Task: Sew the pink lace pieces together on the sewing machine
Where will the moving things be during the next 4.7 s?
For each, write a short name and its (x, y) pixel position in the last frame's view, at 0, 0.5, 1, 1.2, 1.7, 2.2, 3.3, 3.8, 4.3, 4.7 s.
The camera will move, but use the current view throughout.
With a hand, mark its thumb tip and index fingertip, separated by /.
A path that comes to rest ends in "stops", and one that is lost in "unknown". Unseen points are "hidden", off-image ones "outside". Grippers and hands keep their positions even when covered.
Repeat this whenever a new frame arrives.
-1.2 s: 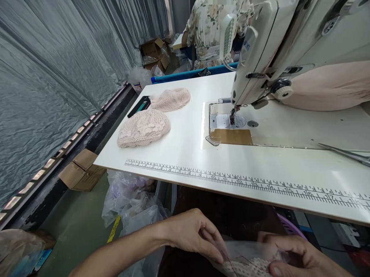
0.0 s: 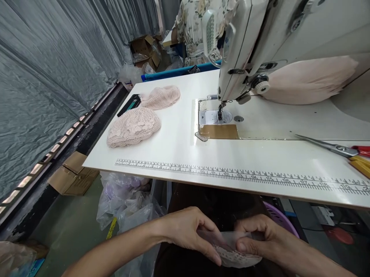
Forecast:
pink lace cup piece: (232, 250) (234, 254) (233, 252) (232, 254) (235, 249) (235, 249) (233, 249) (230, 243) stops
left hand: (230, 271)/(228, 249) (231, 267)/(227, 252) (227, 264)/(222, 251) (224, 259)/(220, 250) (238, 270)/(230, 251) (228, 260)/(227, 249) (224, 253)/(228, 247) (224, 252)/(221, 244) (224, 254)/(221, 249) (226, 253)/(220, 250)
right hand: (232, 246)/(244, 256) (242, 264)/(249, 262) (239, 257)/(254, 260) (241, 258)/(258, 261) (239, 261)/(253, 258) (242, 254)/(253, 254) (239, 247)/(241, 249) (239, 240)/(247, 244) (244, 242)/(247, 238) (237, 241)/(245, 244)

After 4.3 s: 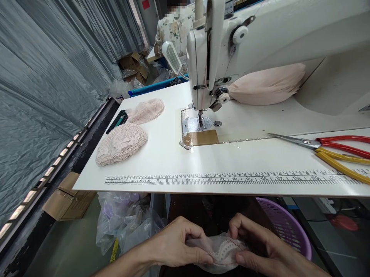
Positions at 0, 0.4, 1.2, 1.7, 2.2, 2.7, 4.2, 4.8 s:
pink lace cup piece: (221, 253) (219, 252) (224, 253) (223, 256) (220, 255) (221, 258) (218, 255) (207, 254)
left hand: (214, 266)/(213, 260) (216, 265)/(212, 261) (217, 266)/(216, 260) (214, 266)/(216, 261) (211, 260)/(215, 256) (213, 259)/(218, 260) (213, 276)/(216, 256) outside/(203, 259)
right hand: (233, 250)/(236, 244) (226, 249)/(235, 251) (231, 244)/(235, 240) (227, 253)/(237, 258) (227, 247)/(228, 252) (225, 262)/(228, 258) (220, 245)/(233, 252) (213, 252)/(218, 254)

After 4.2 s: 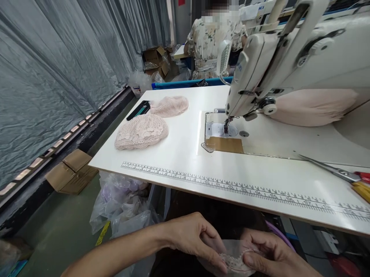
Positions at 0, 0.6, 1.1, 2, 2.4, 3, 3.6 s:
pink lace cup piece: (233, 260) (219, 257) (215, 254) (207, 247) (209, 251) (213, 253) (214, 254)
left hand: outside/(227, 261) outside/(212, 261) (208, 267)/(206, 257) (209, 258)/(201, 251) (209, 261)/(202, 254) (216, 263)/(210, 255) (218, 263)/(212, 255)
right hand: (240, 252)/(248, 262) (227, 256)/(229, 260) (228, 259)/(224, 255) (214, 255)/(211, 249) (219, 260)/(216, 259) (220, 261)/(220, 261) (221, 255)/(225, 264)

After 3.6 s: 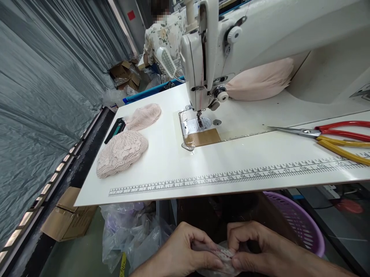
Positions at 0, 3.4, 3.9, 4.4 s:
pink lace cup piece: (221, 259) (209, 265) (214, 258) (148, 188)
left hand: (227, 269)/(221, 260) (193, 275)/(214, 263) (198, 267)/(219, 262) (93, 199)/(132, 204)

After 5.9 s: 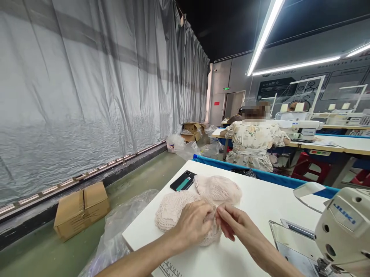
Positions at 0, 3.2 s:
pink lace cup piece: (209, 225) outside
left hand: (210, 222)/(210, 222) outside
right hand: (217, 205)/(221, 224) outside

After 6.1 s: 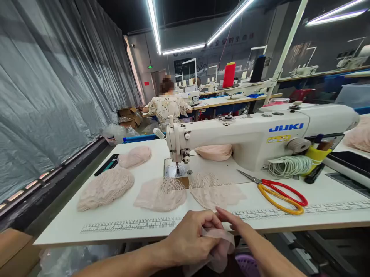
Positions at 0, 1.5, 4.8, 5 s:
sheer pink mesh piece: (215, 248) (213, 259) hidden hidden
left hand: (224, 237)/(220, 236) (191, 255)/(190, 264) (211, 152)/(214, 150) (211, 150)/(213, 148)
right hand: (228, 261)/(214, 214) (221, 262)/(221, 270) (214, 146)/(214, 143) unknown

